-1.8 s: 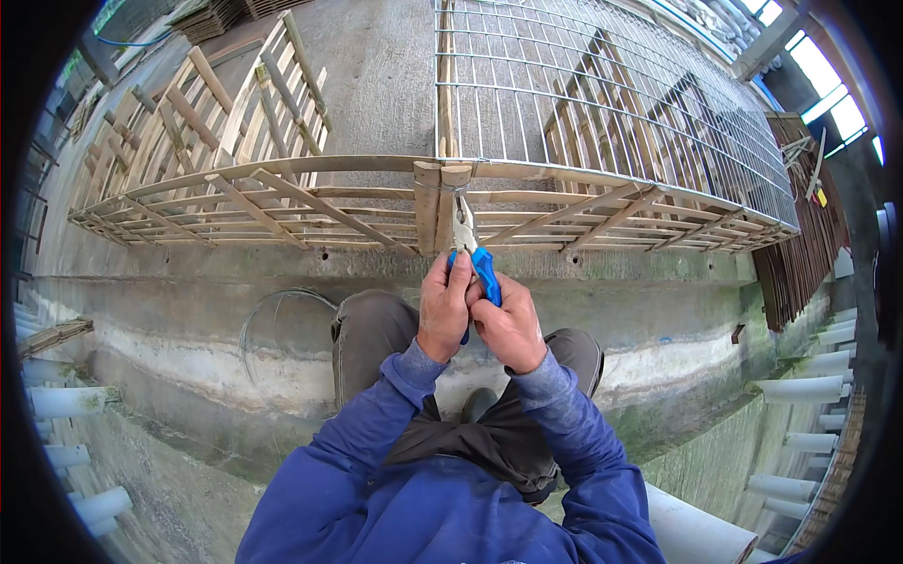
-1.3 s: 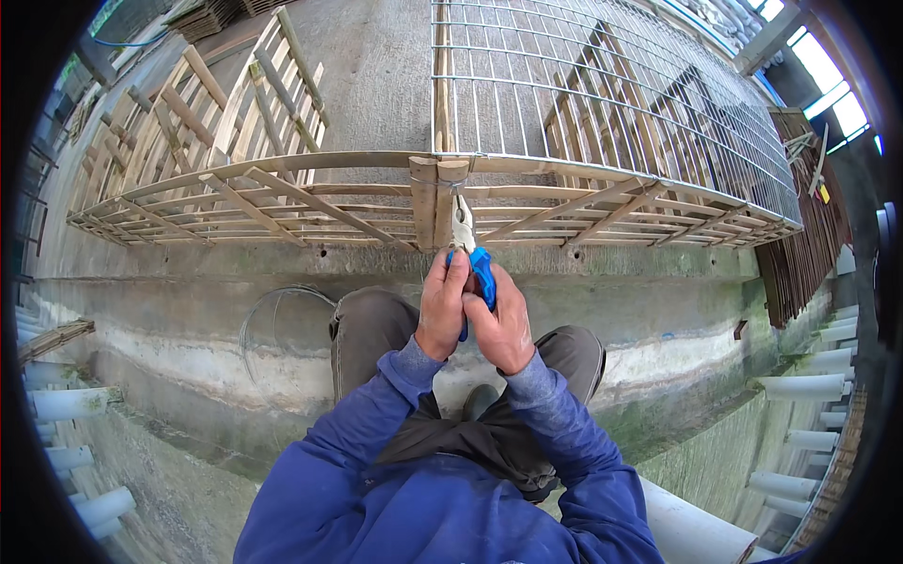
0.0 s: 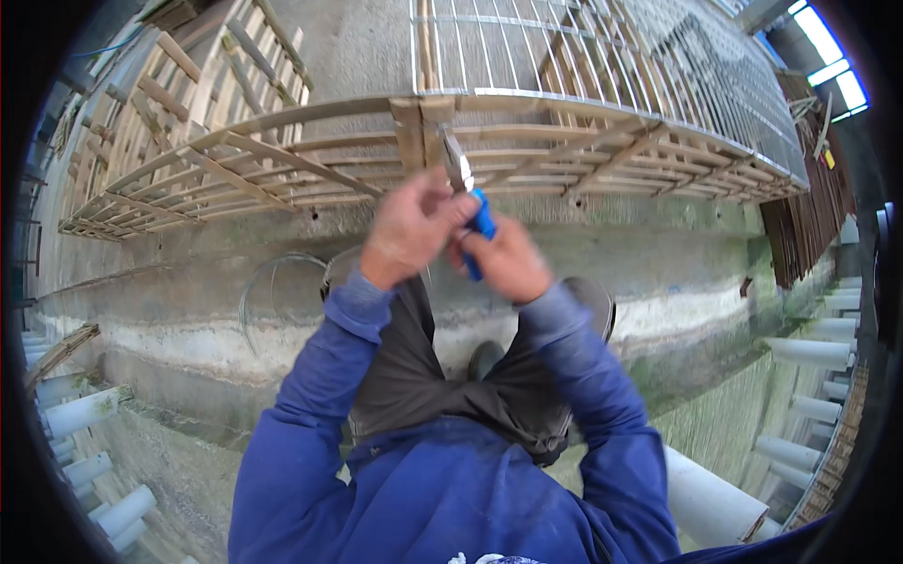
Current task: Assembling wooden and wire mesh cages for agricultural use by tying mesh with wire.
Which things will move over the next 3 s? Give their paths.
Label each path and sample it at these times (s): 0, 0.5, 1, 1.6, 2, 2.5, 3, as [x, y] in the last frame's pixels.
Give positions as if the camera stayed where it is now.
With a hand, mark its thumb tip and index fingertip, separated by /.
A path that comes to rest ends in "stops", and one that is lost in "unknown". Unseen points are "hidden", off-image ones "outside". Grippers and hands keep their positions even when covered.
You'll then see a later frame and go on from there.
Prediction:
blue-handled pliers: [467, 195] [571, 269] [581, 269] stops
dark metal pincers: hidden hidden [548, 326] [498, 198] [478, 175] [461, 162] [468, 159]
left hand: [459, 195]/[442, 191] [427, 119]/[423, 65] [434, 140]/[448, 73] [442, 117]/[428, 57] [441, 108]/[425, 59] [438, 106]/[425, 56] [444, 107]/[431, 59]
right hand: [468, 236]/[467, 244] [562, 295]/[563, 292] [558, 330]/[556, 312] [522, 234]/[524, 211] [488, 209]/[492, 186] [482, 202]/[485, 181] [486, 200]/[490, 178]

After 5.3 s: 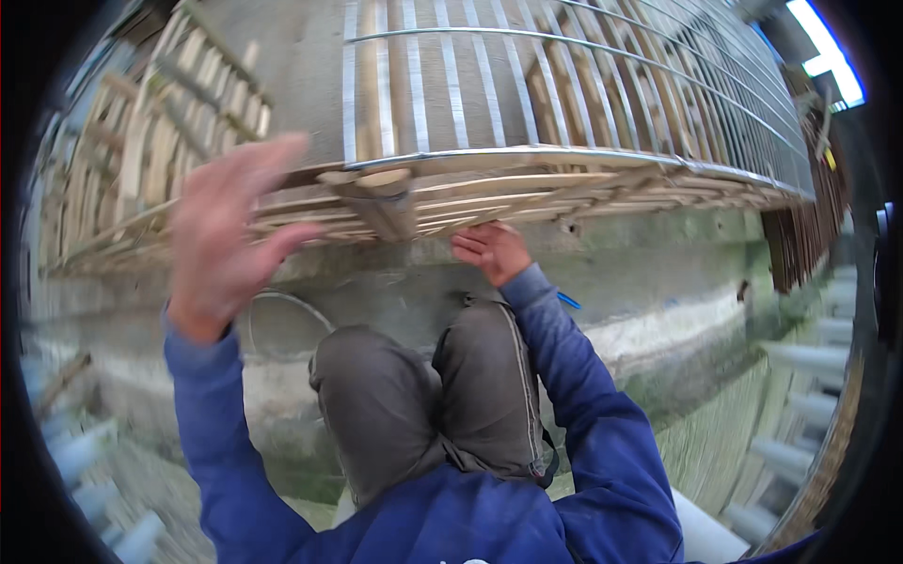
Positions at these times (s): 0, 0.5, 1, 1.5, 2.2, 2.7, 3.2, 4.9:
slatted wooden cage frame: [155, 219] [172, 223] [185, 193] [142, 207] [134, 226] [197, 215] [231, 205] [199, 221]
left hand: [299, 229]/[286, 142] [308, 171]/[284, 152] [301, 169]/[293, 131] [323, 177]/[339, 75] [339, 182]/[344, 84] [53, 257]/[59, 271] [94, 252]/[75, 241] [247, 44]/[253, 44]
right hand: [470, 237]/[460, 231] [459, 213]/[452, 201] [454, 232]/[443, 206] [439, 206]/[434, 193] [434, 209]/[430, 196] [463, 205]/[450, 198] [471, 216]/[456, 211] [437, 186]/[420, 182]

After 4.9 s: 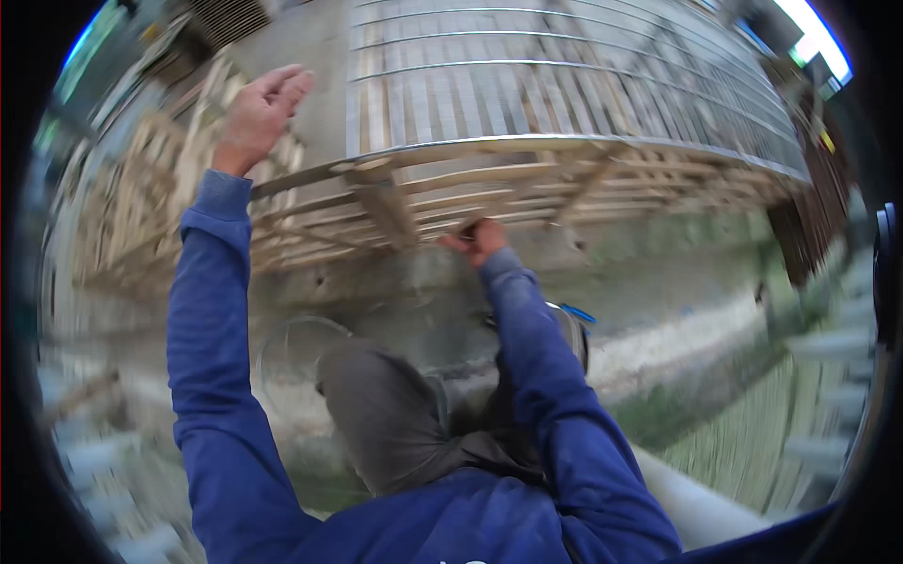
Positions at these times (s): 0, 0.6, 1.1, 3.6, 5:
slatted wooden cage frame: [261, 233] [228, 240] [265, 229] [166, 208] [166, 208]
left hand: [314, 87]/[314, 87] [319, 187]/[294, 187] [213, 257]/[219, 264] unknown
right hand: [471, 215]/[456, 211] [488, 211]/[475, 209] [492, 214]/[480, 213] [85, 285]/[100, 287] [78, 286]/[81, 293]

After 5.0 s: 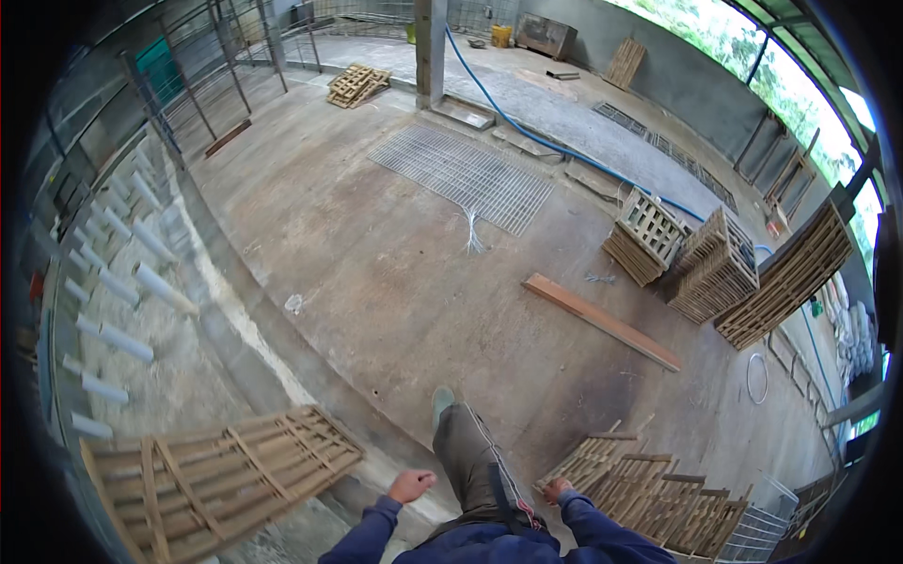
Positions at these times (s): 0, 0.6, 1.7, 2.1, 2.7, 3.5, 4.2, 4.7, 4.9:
wire mesh panel: [463, 176] [463, 176] [463, 176] [455, 198] [466, 145] [452, 101] [472, 168] [745, 403] [782, 465]
left hand: [433, 480]/[433, 481] [318, 292]/[314, 297] [442, 124]/[444, 125] [453, 141]/[457, 140] [444, 100]/[445, 101] [451, 36]/[454, 37] [490, 47]/[503, 33] [693, 168]/[688, 204] [818, 252]/[798, 269]
right hand: [540, 487]/[541, 496] [468, 223]/[468, 229] [402, 133]/[409, 139] [397, 119]/[403, 122] [400, 126]/[404, 133] [461, 76]/[463, 96] [387, 106]/[368, 124] [634, 257]/[577, 286] [728, 378]/[720, 389]

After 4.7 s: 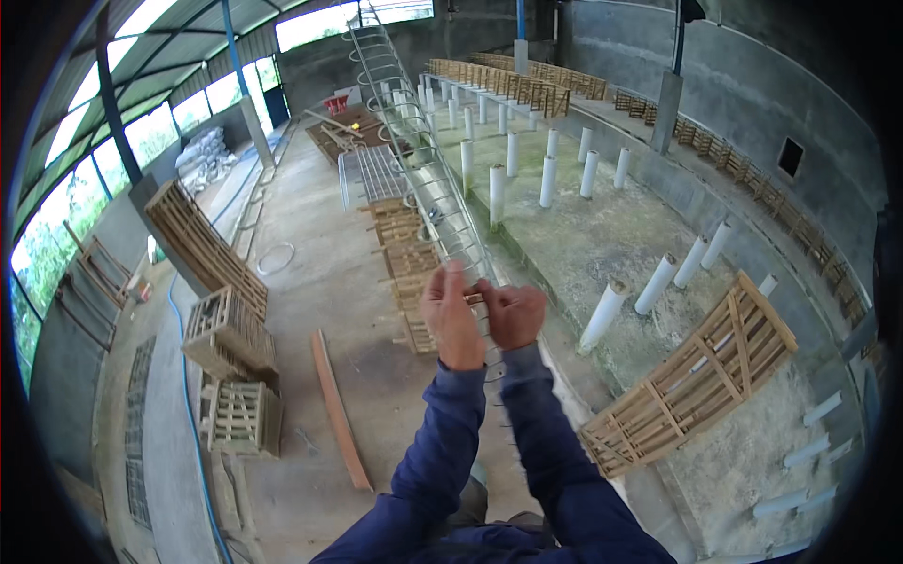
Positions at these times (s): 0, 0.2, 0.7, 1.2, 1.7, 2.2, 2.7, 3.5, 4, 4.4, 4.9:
wire mesh panel: [444, 226] [437, 182] [476, 190] [407, 230] [407, 237] [397, 231] [397, 238] [407, 257] [413, 279] stops
left hand: [450, 264]/[457, 267] [390, 198]/[401, 213] [404, 175]/[406, 192] [335, 203]/[331, 218] [345, 240]/[337, 251] [345, 242]/[341, 252] [346, 255]/[344, 264] [438, 284]/[435, 287] [427, 325]/[426, 323] [422, 317]/[422, 317] [432, 327]/[431, 330]
right hand: [478, 287]/[493, 310] [452, 238]/[454, 240] [527, 220]/[515, 233] [473, 237]/[475, 244] [455, 225]/[455, 230] [439, 215]/[439, 219] [433, 217]/[433, 221] [436, 220]/[434, 220] [410, 302]/[401, 299] [410, 306]/[407, 299] [402, 306]/[401, 299]

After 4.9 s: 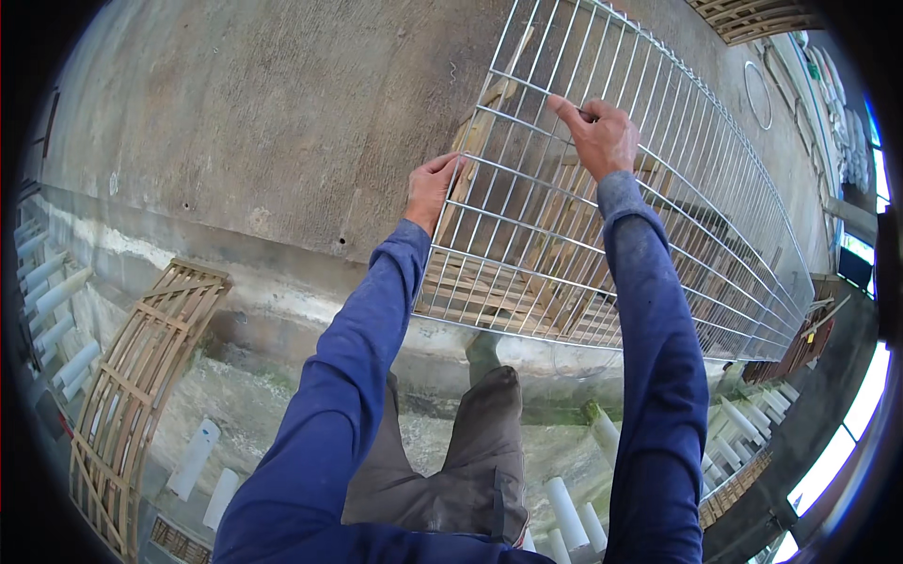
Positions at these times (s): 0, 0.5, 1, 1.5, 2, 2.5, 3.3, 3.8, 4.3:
wire mesh panel: [614, 197] [591, 202] [596, 207] [582, 215] [578, 214] [572, 219] [559, 214] [583, 184] [580, 180]
slatted wooden end panel: [473, 148] [454, 172] [475, 177] [466, 172] [437, 173] [406, 175] [448, 168] [455, 147] [455, 144]
left hand: [460, 158]/[462, 156] [457, 153]/[461, 155] [477, 175]/[475, 163] [446, 142]/[454, 160] [418, 147]/[429, 152] [397, 143]/[413, 151] [437, 132]/[452, 144] stops
right hand: [551, 102]/[580, 128] [548, 106]/[576, 127] [553, 114]/[586, 139] [572, 105]/[596, 123] [570, 112]/[595, 125] [567, 114]/[591, 127] [546, 103]/[575, 119] [540, 99]/[572, 125] [534, 98]/[567, 126]

